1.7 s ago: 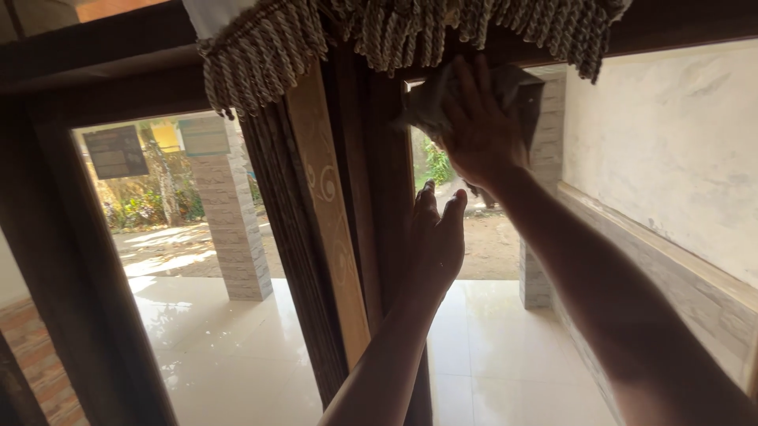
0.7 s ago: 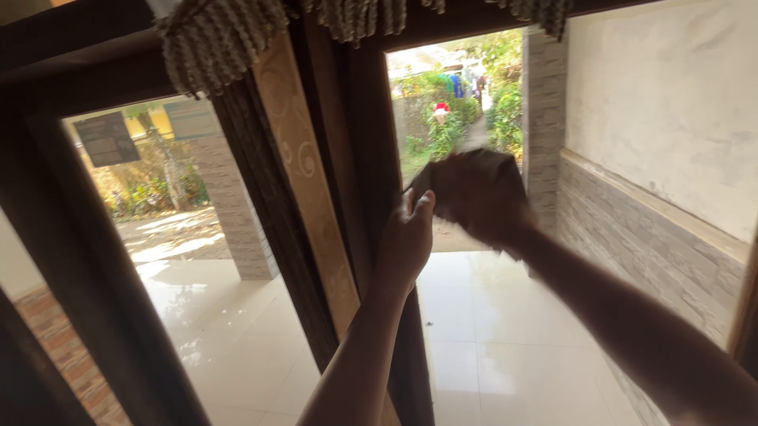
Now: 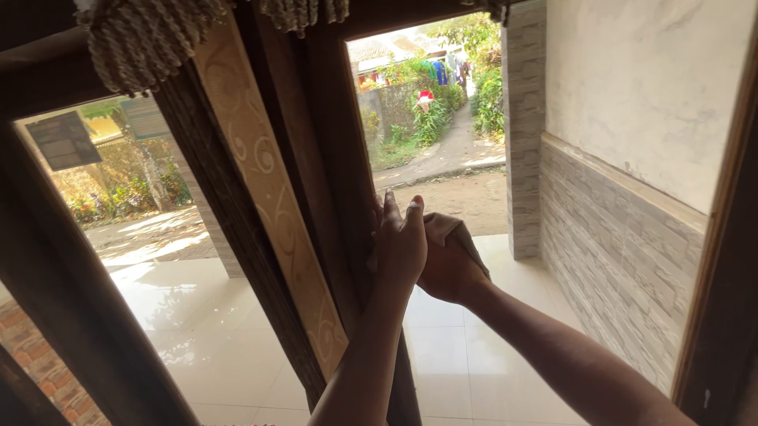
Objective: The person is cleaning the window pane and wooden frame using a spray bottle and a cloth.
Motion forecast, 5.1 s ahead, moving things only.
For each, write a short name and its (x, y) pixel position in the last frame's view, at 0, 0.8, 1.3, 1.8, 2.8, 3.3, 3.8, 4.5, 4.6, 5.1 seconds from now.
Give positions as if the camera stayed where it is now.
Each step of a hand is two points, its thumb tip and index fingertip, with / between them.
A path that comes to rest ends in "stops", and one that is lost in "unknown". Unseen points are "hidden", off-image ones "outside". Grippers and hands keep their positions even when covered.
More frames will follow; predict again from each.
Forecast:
grey-brown cleaning cloth: (441, 243) (418, 88) (422, 193) (491, 167) (563, 203) (600, 62) (607, 194) (709, 45) (725, 88) (633, 146)
left hand: (416, 199)/(387, 191) (401, 179)/(369, 171) (404, 179)/(372, 171) (435, 161)/(415, 155) (527, 154)/(477, 140) (547, 153)/(495, 143) (560, 156)/(503, 138) (602, 132)/(543, 115) (606, 136)/(545, 119) (609, 139)/(551, 124)
right hand: (413, 260)/(409, 226) (379, 95)/(379, 52) (393, 217)/(386, 172) (450, 204)/(440, 167) (508, 238)/(499, 195) (552, 92)/(573, 28) (565, 187)/(611, 148) (654, 49)/outside (669, 88)/(686, 86) (588, 157)/(606, 126)

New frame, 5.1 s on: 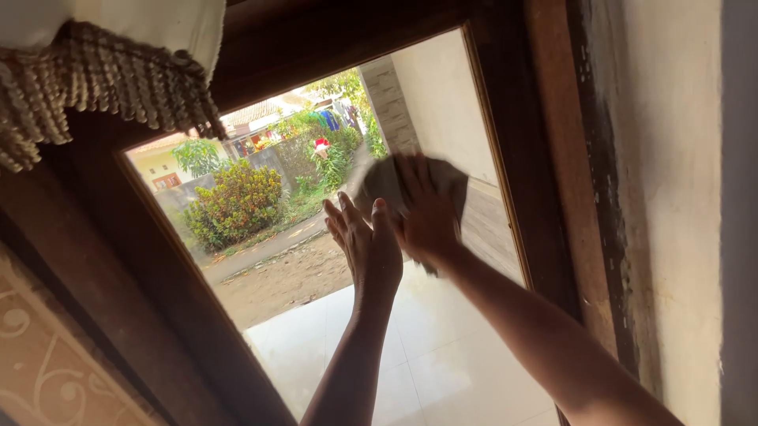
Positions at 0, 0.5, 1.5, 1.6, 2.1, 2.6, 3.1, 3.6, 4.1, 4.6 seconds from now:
grey-brown cleaning cloth: (415, 195) (444, 98) (492, 188) (480, 156) (495, 239) (525, 331) (472, 291) (503, 333) (424, 307) (483, 350)
left hand: (379, 202)/(339, 193) (403, 203)/(358, 187) (436, 241)/(397, 223) (439, 241)/(398, 222) (455, 262)/(412, 237) (477, 327)/(430, 295) (451, 351)/(404, 322) (434, 381)/(386, 354) (396, 398)/(347, 375) (391, 412)/(355, 381)
right hand: (384, 212)/(390, 183) (407, 117)/(432, 123) (452, 194)/(468, 208) (443, 167)/(462, 172) (457, 254)/(475, 213) (485, 345)/(502, 307) (448, 311)/(455, 273) (445, 364)/(440, 337) (402, 363)/(396, 328) (444, 359)/(451, 320)

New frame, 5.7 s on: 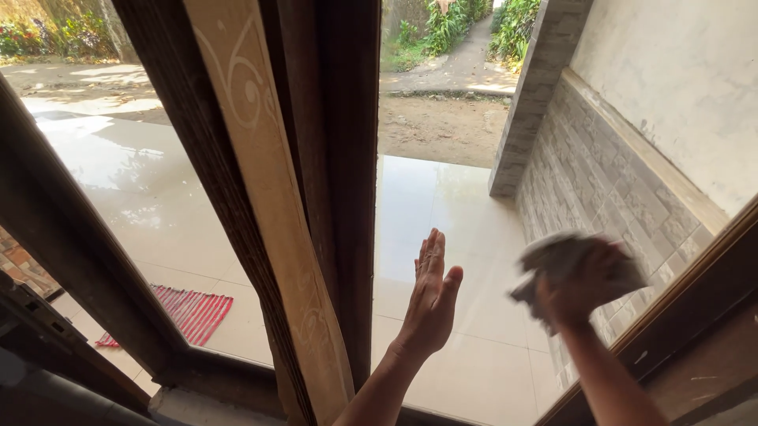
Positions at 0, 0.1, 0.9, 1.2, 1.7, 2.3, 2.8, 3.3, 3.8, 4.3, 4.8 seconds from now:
grey-brown cleaning cloth: (578, 272) (606, 232) (490, 283) (575, 212) (435, 251) (496, 203) (413, 267) (475, 237) (404, 272) (409, 268) (466, 257)
left hand: (459, 269)/(438, 233) (453, 268)/(433, 233) (429, 267)/(412, 231) (419, 268)/(403, 232) (391, 276)/(374, 242) (383, 276)/(368, 244) (373, 281)/(360, 250) (370, 280)/(360, 246) (363, 281)/(353, 249) (369, 280)/(362, 247) (414, 282)/(403, 248)
right hand: (539, 263)/(580, 233) (571, 224)/(640, 201) (448, 285)/(461, 257) (514, 203)/(559, 178) (411, 261)/(417, 227) (442, 206)/(489, 169) (388, 274)/(385, 247) (426, 254)/(451, 224) (381, 283)/(382, 250) (385, 280)/(389, 252) (436, 251)/(464, 225)

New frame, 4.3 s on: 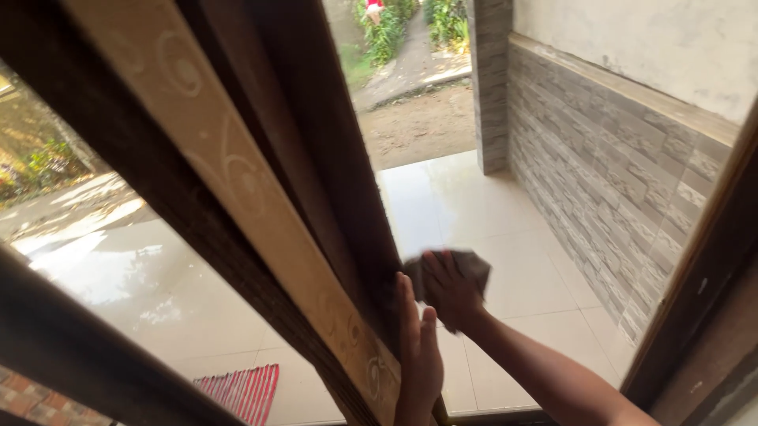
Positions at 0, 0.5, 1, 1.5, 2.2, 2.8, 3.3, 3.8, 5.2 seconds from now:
grey-brown cleaning cloth: (450, 278) (504, 249) (471, 247) (600, 275) (668, 205) (641, 231) (742, 223) (698, 280) (606, 273)
left hand: (426, 307)/(404, 277) (471, 294)/(444, 263) (505, 290)/(460, 257) (572, 295)/(523, 257) (662, 295)/(595, 254) (704, 284)/(640, 243) (755, 284)/(684, 242) (721, 294)/(658, 258) (631, 303)/(585, 273)
right hand: (431, 297)/(425, 269) (472, 253)/(491, 219) (450, 272)/(445, 236) (553, 274)/(592, 245) (611, 220)/(638, 174) (599, 248)/(608, 210) (696, 241)/(724, 200) (660, 286)/(681, 252) (575, 282)/(590, 250)

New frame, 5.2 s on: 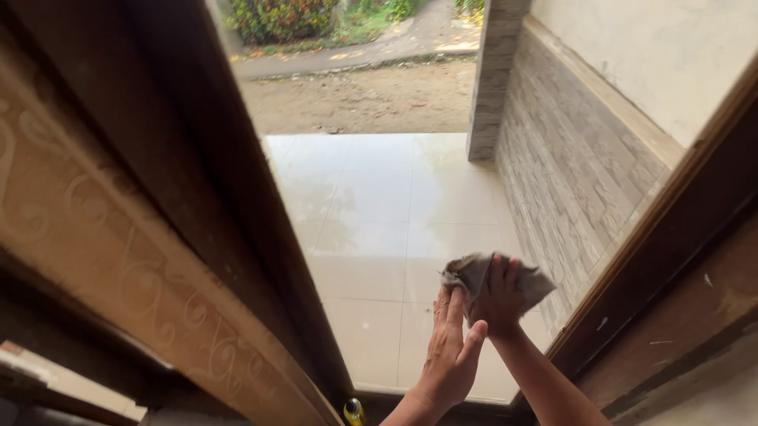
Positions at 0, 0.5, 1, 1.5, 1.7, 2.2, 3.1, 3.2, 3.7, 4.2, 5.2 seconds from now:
grey-brown cleaning cloth: (497, 284) (555, 274) (445, 279) (480, 233) (438, 234) (434, 276) (402, 296) (402, 271) (355, 292) (364, 313) (353, 258)
left hand: (481, 322)/(457, 283) (452, 324)/(430, 285) (406, 316)/(378, 276) (387, 317)/(362, 276) (382, 320)/(357, 281) (359, 323)/(342, 288) (310, 337)/(290, 301) (307, 337)/(288, 302) (292, 341)/(279, 308) (299, 338)/(289, 302) (301, 339)/(296, 293)
right hand: (467, 287)/(489, 259) (521, 270)/(582, 241) (417, 283)/(422, 256) (435, 240)/(460, 205) (404, 230)/(426, 195) (418, 283)/(413, 258) (385, 303)/(385, 278) (376, 274)/(392, 243) (337, 299)/(340, 272) (346, 327)/(344, 298) (331, 269)/(340, 236)

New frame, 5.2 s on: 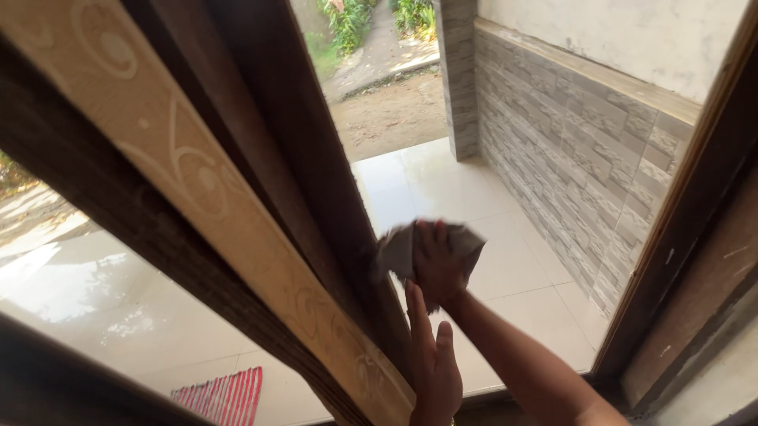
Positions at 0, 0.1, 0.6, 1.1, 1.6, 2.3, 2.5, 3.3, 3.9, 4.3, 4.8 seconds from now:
grey-brown cleaning cloth: (429, 254) (444, 239) (477, 300) (527, 234) (545, 282) (597, 221) (600, 256) (620, 219) (570, 238) (599, 256) (575, 266)
left hand: (442, 320)/(412, 286) (442, 320)/(414, 286) (455, 322)/(423, 290) (502, 302)/(467, 271) (509, 305)/(471, 276) (545, 285)/(503, 256) (548, 287)/(508, 261) (597, 257)/(551, 227) (603, 279)/(560, 247) (598, 286)/(554, 256) (592, 291)/(550, 262)
right hand: (410, 271)/(411, 237) (409, 252)/(426, 214) (445, 309)/(459, 280) (498, 235)/(537, 201) (513, 281)/(563, 261) (526, 253)/(560, 226) (549, 260)/(589, 238) (561, 245)/(593, 210) (542, 261)/(569, 229) (570, 264)/(592, 236) (547, 276)/(565, 247)

